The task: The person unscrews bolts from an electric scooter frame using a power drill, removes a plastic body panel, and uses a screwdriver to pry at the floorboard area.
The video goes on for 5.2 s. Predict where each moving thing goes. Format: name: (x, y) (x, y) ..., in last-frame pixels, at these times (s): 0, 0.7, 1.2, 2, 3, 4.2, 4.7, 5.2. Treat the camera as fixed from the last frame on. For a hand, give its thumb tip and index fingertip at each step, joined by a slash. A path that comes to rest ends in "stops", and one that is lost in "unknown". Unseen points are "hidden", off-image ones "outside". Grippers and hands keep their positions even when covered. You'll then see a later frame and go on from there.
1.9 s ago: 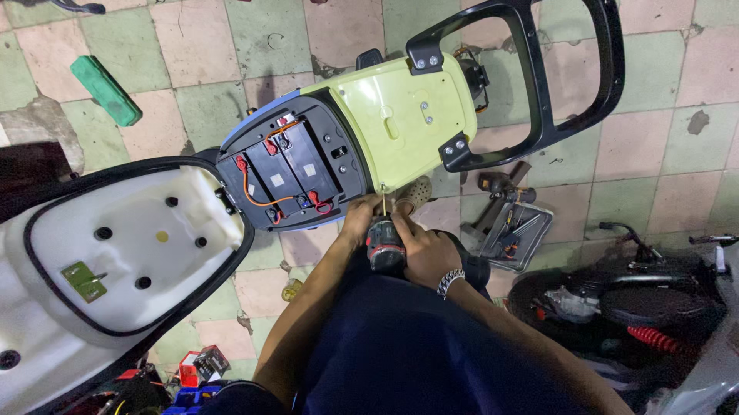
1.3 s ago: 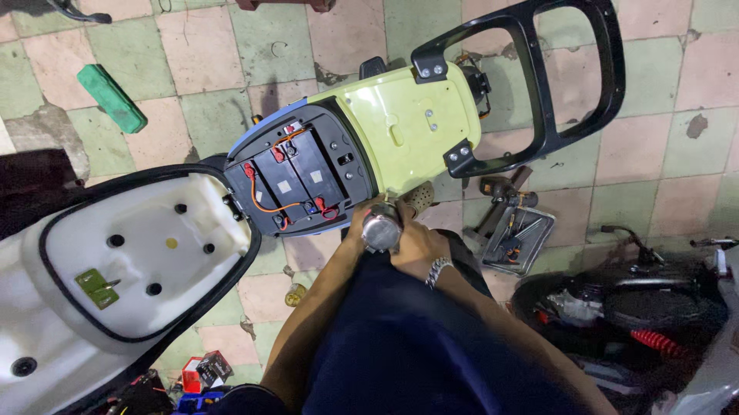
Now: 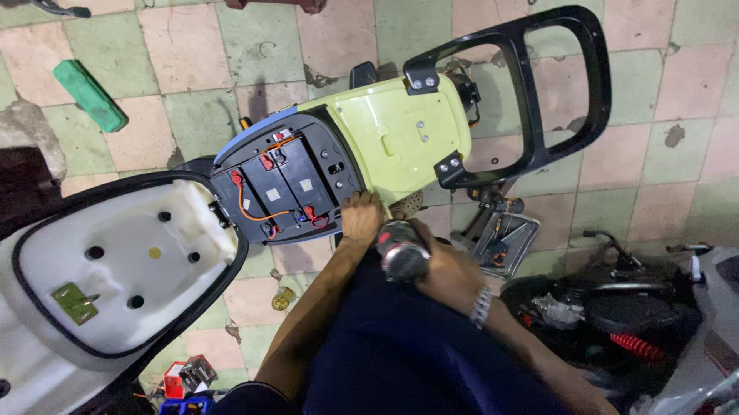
red and black cordless drill: (403, 251) (418, 216) (357, 159) (319, 142) (303, 130) (506, 320) (447, 284) (442, 278)
left hand: (379, 207)/(375, 199) (380, 198)/(369, 195) (334, 130)/(347, 131) (327, 125)/(335, 123) (340, 119)/(335, 111) (476, 246)/(470, 253) (475, 241)/(472, 243) (498, 242)/(505, 236)
right hand: (416, 281)/(417, 217) (431, 245)/(433, 183) (371, 188)/(369, 127) (349, 171)/(343, 116) (327, 162)/(340, 110) (490, 343)/(521, 316) (437, 280)/(445, 292) (436, 270)/(439, 288)

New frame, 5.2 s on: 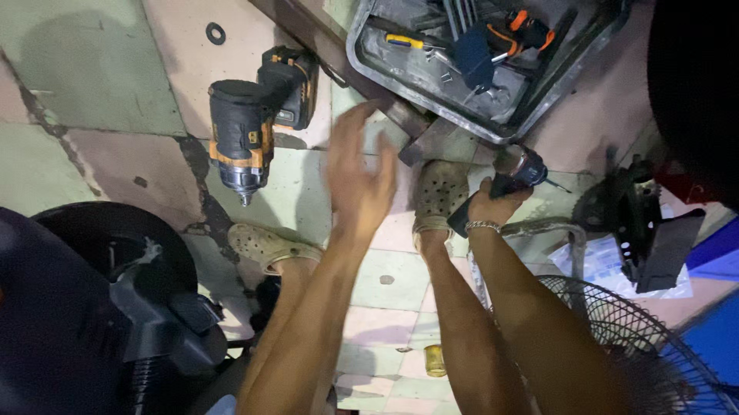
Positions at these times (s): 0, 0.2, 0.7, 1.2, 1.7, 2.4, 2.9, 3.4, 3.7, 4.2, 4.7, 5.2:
red and black cordless drill: (508, 179) (511, 178) (494, 188) stops
orange and black impact wrench: (254, 121) (258, 109) (408, 232) (524, 202) (531, 250) outside outside outside outside outside outside outside
long metal socket extension: hidden hidden hidden hidden (384, 76) hidden outside outside outside outside outside outside
left hand: (381, 140)/(364, 112) (283, 129)/(182, 99) (400, 268)/(436, 200) (414, 14)/(420, 1) (376, 90)/(367, 77) unknown
right hand: (485, 180)/(534, 185) (488, 180)/(536, 187) (378, 255)/(361, 218) (484, 201)/(495, 194) (493, 256)/(483, 264) unknown

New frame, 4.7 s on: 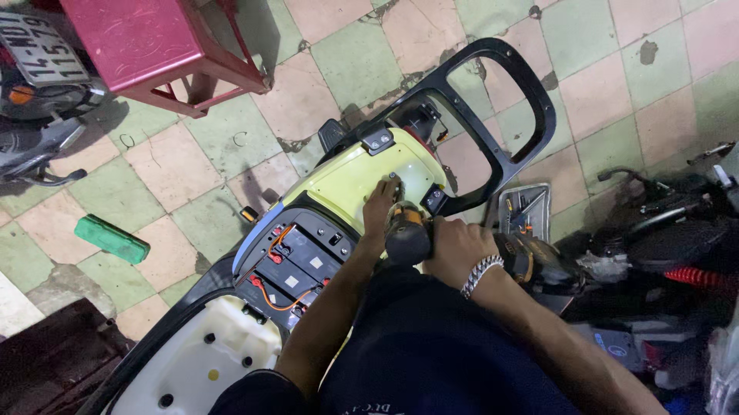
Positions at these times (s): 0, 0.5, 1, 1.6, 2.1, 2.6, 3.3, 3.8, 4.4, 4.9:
orange and black impact wrench: (410, 234) (411, 240) (411, 241) (443, 255) (420, 235) (396, 223) (421, 244) (564, 314) (512, 242) (498, 224)
long metal socket extension: (398, 193) (399, 198) (403, 199) (405, 207) (400, 190) (391, 185) (440, 201) (631, 240) (562, 239) (537, 232)
left hand: (396, 195)/(398, 181) (398, 192)/(398, 179) (403, 188)/(398, 182) (395, 196)/(389, 187) (397, 191)/(384, 187) (393, 187)/(386, 174) (394, 180)/(388, 174) (440, 227)/(440, 236) (507, 211)/(503, 213) (487, 217)/(483, 215)
right hand: (426, 264)/(443, 235) (423, 273)/(440, 241) (420, 276)/(441, 242) (454, 280)/(459, 250) (425, 265)/(431, 227) (417, 247)/(431, 224) (437, 269)/(449, 238) (578, 359)/(560, 297) (500, 250)/(492, 244) (480, 237)/(476, 232)

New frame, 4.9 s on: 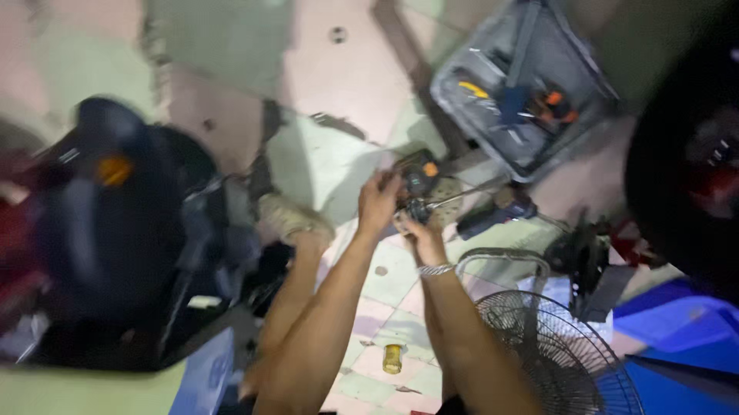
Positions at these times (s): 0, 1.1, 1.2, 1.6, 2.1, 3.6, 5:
orange and black impact wrench: (413, 190) (342, 244) stops
long metal socket extension: (464, 194) (249, 340) (249, 340) (249, 340) (249, 340) hidden hidden
left hand: (398, 178)/(399, 173) outside outside outside outside outside outside
right hand: (406, 220)/(403, 210) outside outside outside outside outside (244, 373)/(266, 365)

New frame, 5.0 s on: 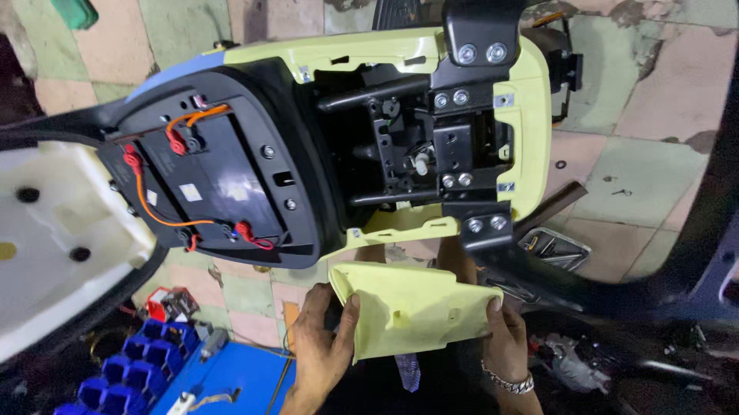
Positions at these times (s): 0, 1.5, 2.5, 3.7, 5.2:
pale yellow-green plastic cover panel: (413, 309) (445, 293) (374, 326) (420, 278) (425, 250)
left hand: (352, 300)/(346, 289) (410, 287)/(405, 284) (346, 341)/(342, 317) (393, 277)/(385, 269) (418, 245)/(410, 245)
right hand: (497, 301)/(479, 296) (523, 282)/(526, 264) (434, 327)/(437, 307) (458, 299)/(450, 295) (453, 264)/(442, 261)

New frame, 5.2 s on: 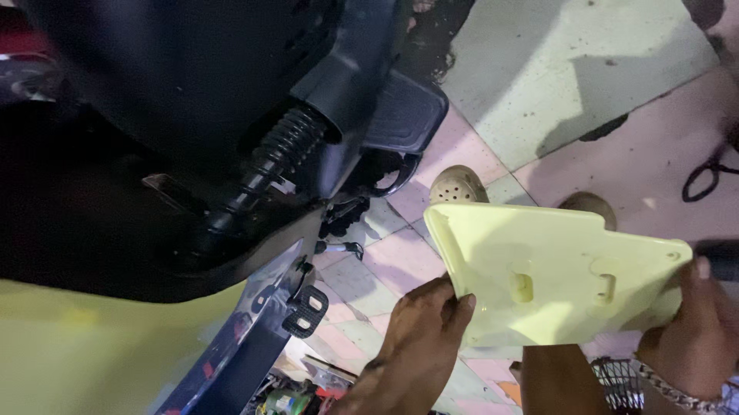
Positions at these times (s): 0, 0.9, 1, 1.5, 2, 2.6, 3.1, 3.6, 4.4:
pale yellow-green plastic cover panel: (552, 277) (517, 215) (522, 215) (517, 177) (511, 144) (498, 140) (508, 121) hidden hidden
left hand: (477, 294)/(471, 296) (321, 185)/(325, 174) (322, 179)/(324, 169) (332, 147)/(345, 124) (365, 82)/(372, 62) (368, 81)/(369, 66) (389, 98)/(387, 91) (529, 286)/(536, 258) unknown
right hand: (704, 270)/(669, 269) (638, 195)/(625, 202) (639, 192)/(623, 194) (634, 125)/(625, 137) (611, 77)/(602, 94) (580, 76)/(568, 103) (593, 66)/(592, 86) unknown

